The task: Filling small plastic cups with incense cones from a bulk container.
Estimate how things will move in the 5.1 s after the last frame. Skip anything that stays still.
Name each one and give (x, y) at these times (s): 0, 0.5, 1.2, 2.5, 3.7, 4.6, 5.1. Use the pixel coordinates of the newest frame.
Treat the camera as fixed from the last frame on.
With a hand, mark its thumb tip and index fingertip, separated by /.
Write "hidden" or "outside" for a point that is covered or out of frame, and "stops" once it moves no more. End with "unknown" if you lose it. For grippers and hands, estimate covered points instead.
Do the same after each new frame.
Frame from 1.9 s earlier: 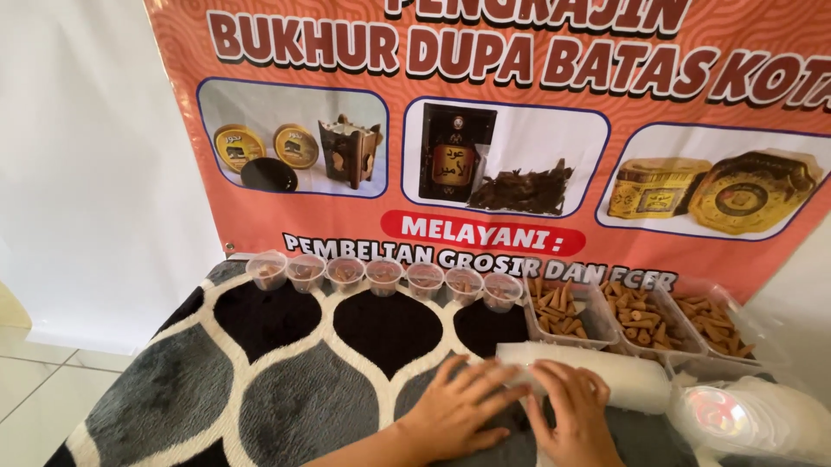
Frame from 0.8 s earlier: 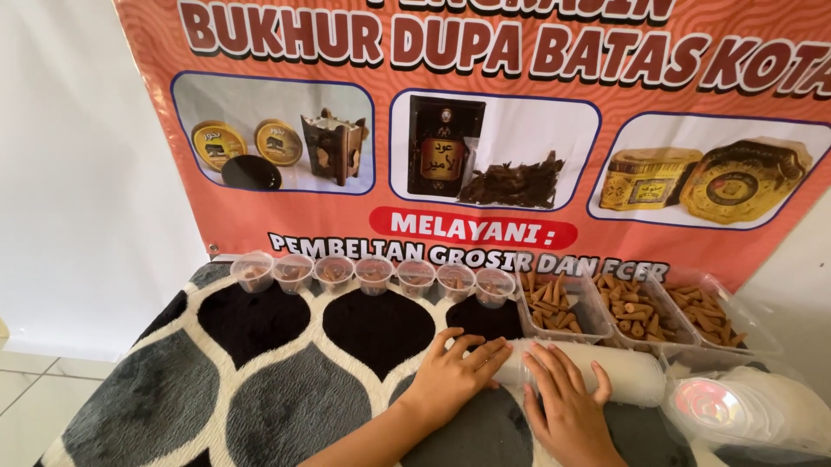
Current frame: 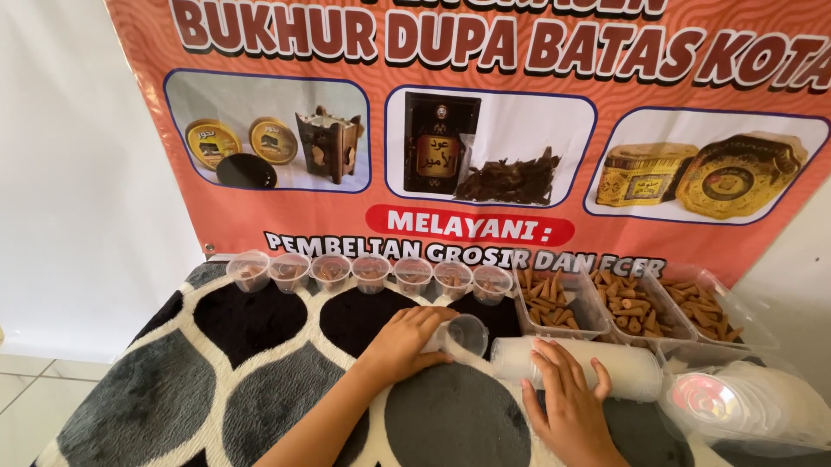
right hand: (525, 385)/(528, 356) (537, 337)/(544, 306) (543, 303)/(529, 288) (543, 307)/(544, 304) (540, 268)/(539, 277) (462, 358)/(461, 355) (462, 342)/(457, 346)

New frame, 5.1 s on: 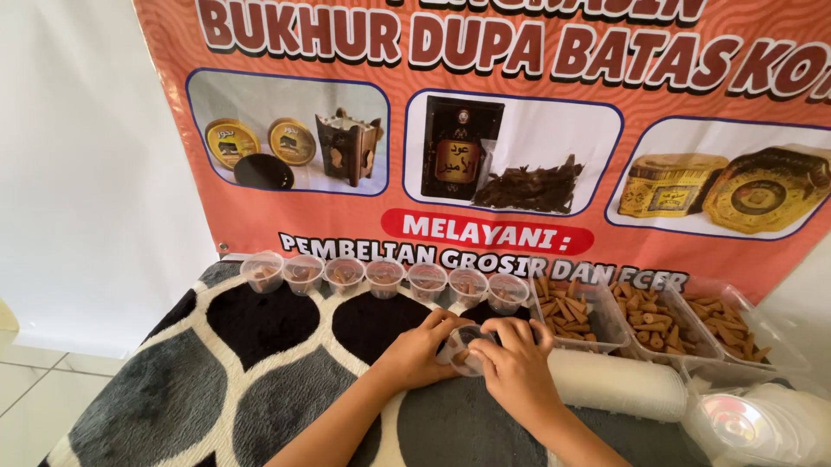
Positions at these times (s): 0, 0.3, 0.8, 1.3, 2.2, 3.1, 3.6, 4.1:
brown incense cone: hidden hidden hidden hidden hidden (536, 301) (459, 358) hidden
right hand: (479, 350)/(473, 354) (471, 340)/(467, 345) (467, 339)/(464, 343) (573, 299)/(571, 289) (565, 310)/(560, 307) (536, 310)/(533, 295) (463, 371)/(458, 362) (457, 359)/(454, 353)

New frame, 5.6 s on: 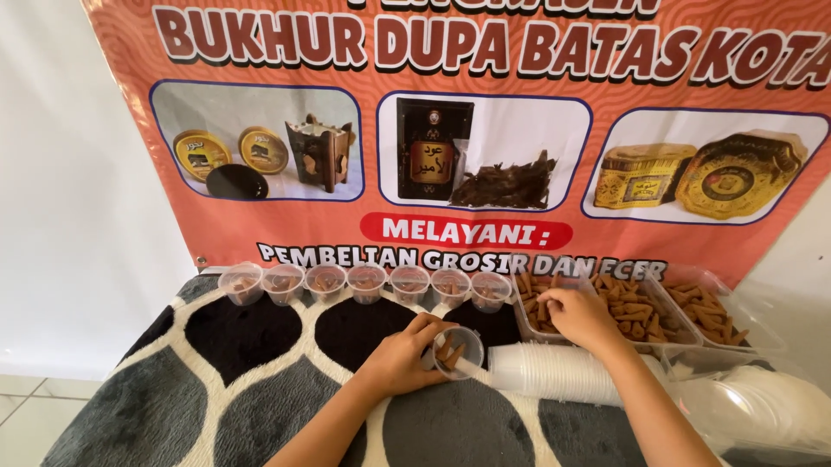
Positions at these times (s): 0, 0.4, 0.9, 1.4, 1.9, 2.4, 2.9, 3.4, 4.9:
brown incense cone: hidden hidden (549, 295) (527, 299) (451, 354) stops
right hand: (548, 308)/(535, 307) (540, 310)/(532, 318) (546, 297)/(542, 294) (520, 303)/(518, 295) (469, 369)/(446, 364) (463, 366)/(445, 352) (543, 282)/(533, 274) (546, 308)/(537, 296) (523, 303)/(521, 292)

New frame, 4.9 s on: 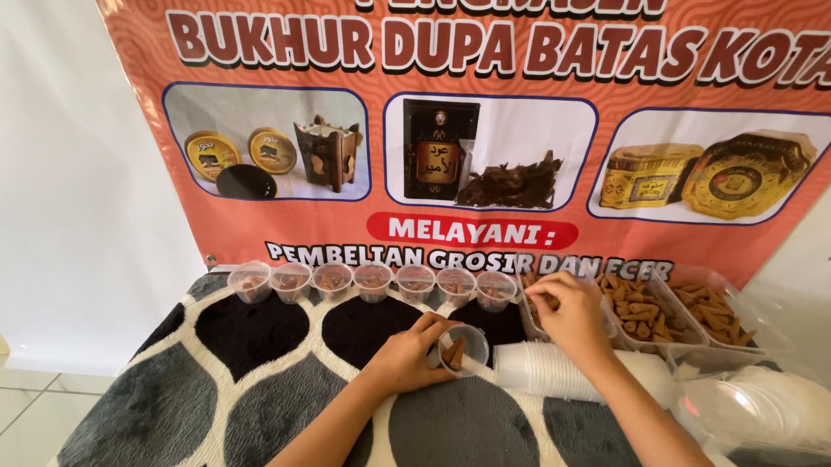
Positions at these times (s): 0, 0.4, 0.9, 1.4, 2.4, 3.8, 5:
brown incense cone: (531, 294) (464, 335) (456, 348) (456, 348) (456, 355) stops
right hand: (528, 302)/(526, 292) (473, 350)/(464, 344) (467, 361)/(460, 366) (466, 360)/(462, 363) (549, 311)/(533, 313) (563, 314)/(535, 299) (554, 386)/(524, 360)

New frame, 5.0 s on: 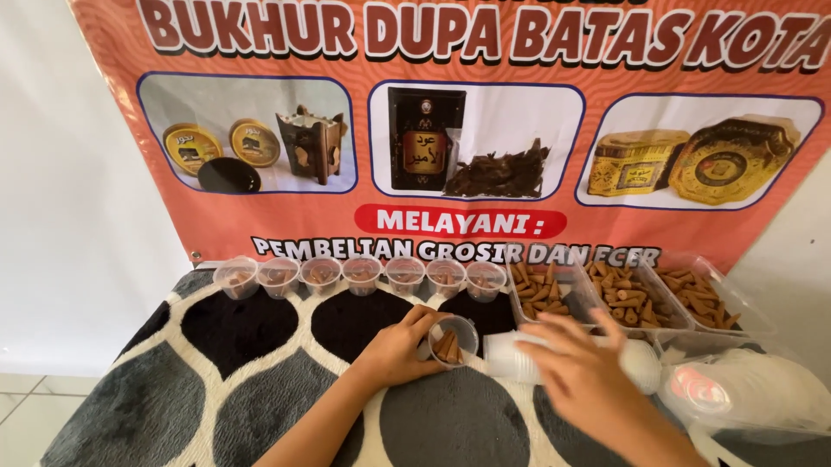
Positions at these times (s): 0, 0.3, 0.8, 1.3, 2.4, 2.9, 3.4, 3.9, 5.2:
small clear plastic cup: (452, 341) (447, 339) (444, 338) (462, 335) (499, 381) (507, 402) (509, 399) (508, 411) (517, 399)
round clear plastic lid: hidden hidden (697, 365) (520, 337) (502, 375) (510, 396) (512, 398) (510, 409) (518, 398)
left hand: (446, 368)/(452, 315) (445, 368)/(447, 313) (443, 365)/(444, 316) (486, 371)/(453, 320) (505, 413)/(493, 366) (507, 427)/(503, 380) (503, 380)/(505, 361) (503, 391)/(494, 389) (508, 396)/(503, 373)
right hand: (541, 374)/(512, 350) (692, 356)/(705, 355) (702, 361)/(722, 371) (538, 375)/(527, 334) (537, 401)/(501, 374) (518, 384)/(506, 359) (518, 388)/(512, 355) (513, 396)/(505, 371) (517, 384)/(510, 379)

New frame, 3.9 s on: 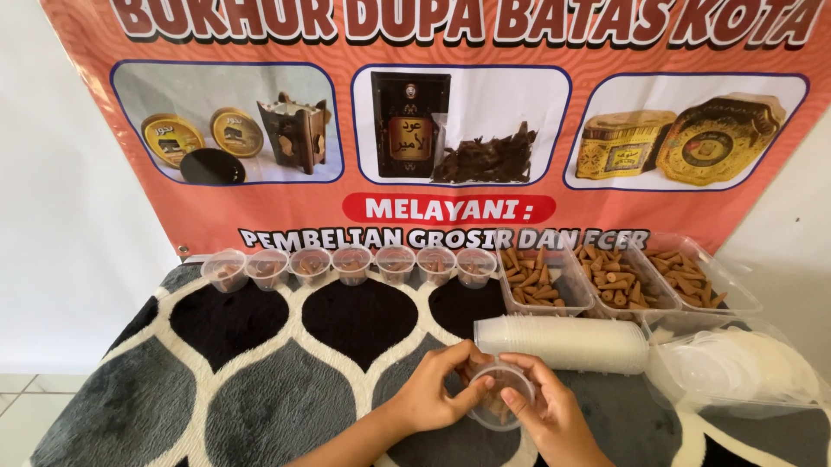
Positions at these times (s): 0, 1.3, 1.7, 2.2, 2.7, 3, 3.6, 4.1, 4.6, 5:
small clear plastic cup: (499, 396) (508, 384) (507, 387) (514, 375) (497, 388) (509, 383) (506, 393) (493, 375) (443, 315) (450, 315)
round clear plastic lid: (501, 394) (509, 383) (509, 389) (515, 375) (499, 394) (511, 384) (507, 393) (493, 371) (447, 310) (451, 310)
left hand: (493, 377)/(484, 375) (498, 381)/(494, 359) (499, 383)/(490, 366) (505, 398)/(494, 366) (490, 375)/(494, 349) (499, 387)/(500, 345) (494, 399)/(486, 362) (500, 417)/(489, 343) (454, 338)/(415, 278) (459, 343)/(418, 290)
right hand: (504, 381)/(496, 357) (508, 369)/(502, 365) (505, 377)/(502, 374) (519, 363)/(503, 351) (500, 383)/(496, 359) (515, 368)/(509, 359) (508, 377)/(499, 375) (527, 382)/(491, 374) (512, 382)/(482, 398) (507, 384)/(481, 403)

